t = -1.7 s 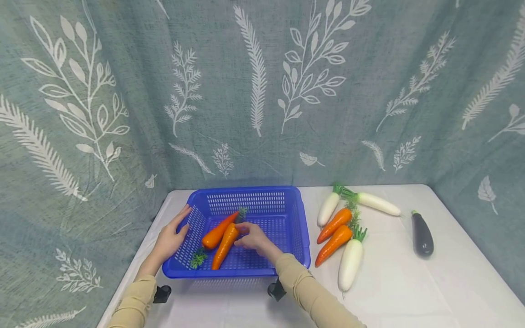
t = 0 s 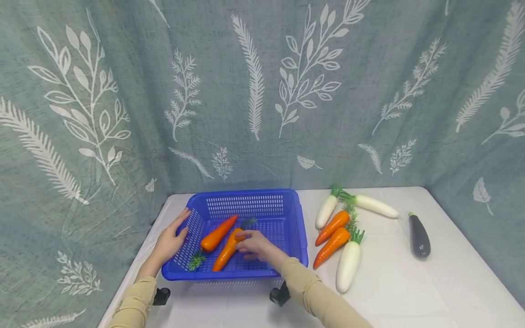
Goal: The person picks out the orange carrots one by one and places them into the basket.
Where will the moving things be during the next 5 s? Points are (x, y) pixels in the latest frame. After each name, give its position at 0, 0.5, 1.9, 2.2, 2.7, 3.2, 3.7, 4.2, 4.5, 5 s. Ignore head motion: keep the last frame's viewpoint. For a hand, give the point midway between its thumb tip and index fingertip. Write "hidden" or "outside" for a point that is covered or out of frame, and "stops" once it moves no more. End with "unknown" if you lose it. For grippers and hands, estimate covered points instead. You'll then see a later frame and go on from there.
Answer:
right hand: (226, 240) (226, 239) (255, 221) (266, 217) (288, 212) (311, 214) (326, 220) (322, 226) (321, 226) (318, 227)

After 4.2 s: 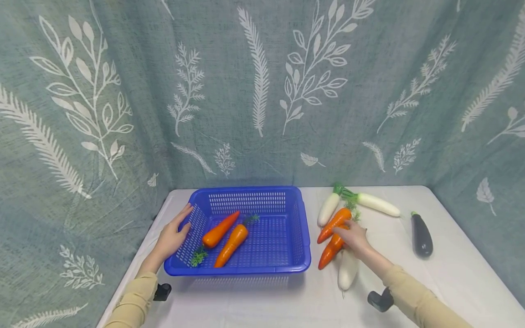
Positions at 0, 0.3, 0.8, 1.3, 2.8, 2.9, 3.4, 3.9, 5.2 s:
orange carrot: (332, 247) (330, 245) (326, 243) (325, 241) (325, 240) (325, 239) (326, 239) (325, 235) (330, 232)
right hand: (325, 224) (323, 224) (320, 225) (318, 225) (317, 225) (317, 225) (318, 223) (319, 218) (328, 209)

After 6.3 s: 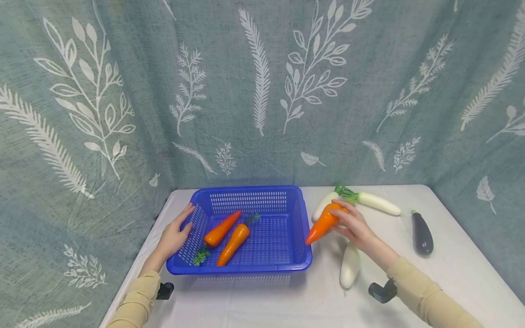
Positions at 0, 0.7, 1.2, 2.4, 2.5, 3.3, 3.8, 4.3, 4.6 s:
orange carrot: (324, 223) (303, 223) (292, 222) (263, 235) (262, 236) (253, 241) (248, 243) stops
right hand: (319, 206) (300, 202) (287, 201) (259, 215) (258, 216) (248, 221) (242, 224) stops

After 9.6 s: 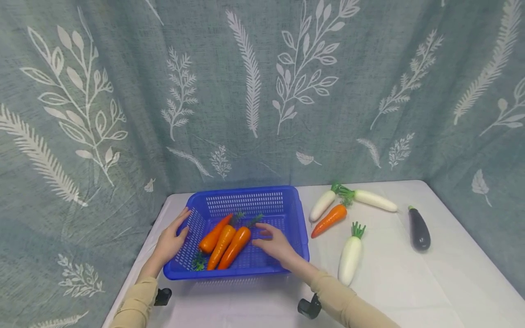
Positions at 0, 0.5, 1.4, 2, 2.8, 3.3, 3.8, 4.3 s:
right hand: (244, 232) (257, 228) (283, 217) (304, 217) (327, 212) (330, 208) (327, 208) (323, 207)

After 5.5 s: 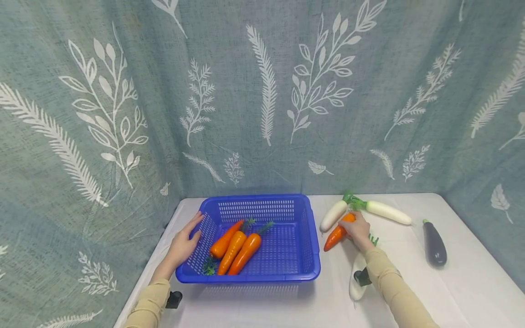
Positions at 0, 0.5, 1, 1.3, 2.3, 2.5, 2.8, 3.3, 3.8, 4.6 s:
orange carrot: (339, 232) (340, 227) (343, 222) (344, 218) (323, 220) (315, 222) (304, 224) (292, 229) (285, 230) (274, 238)
right hand: (333, 217) (334, 212) (338, 209) (339, 203) (316, 202) (308, 204) (297, 206) (285, 209) (278, 210) (267, 219)

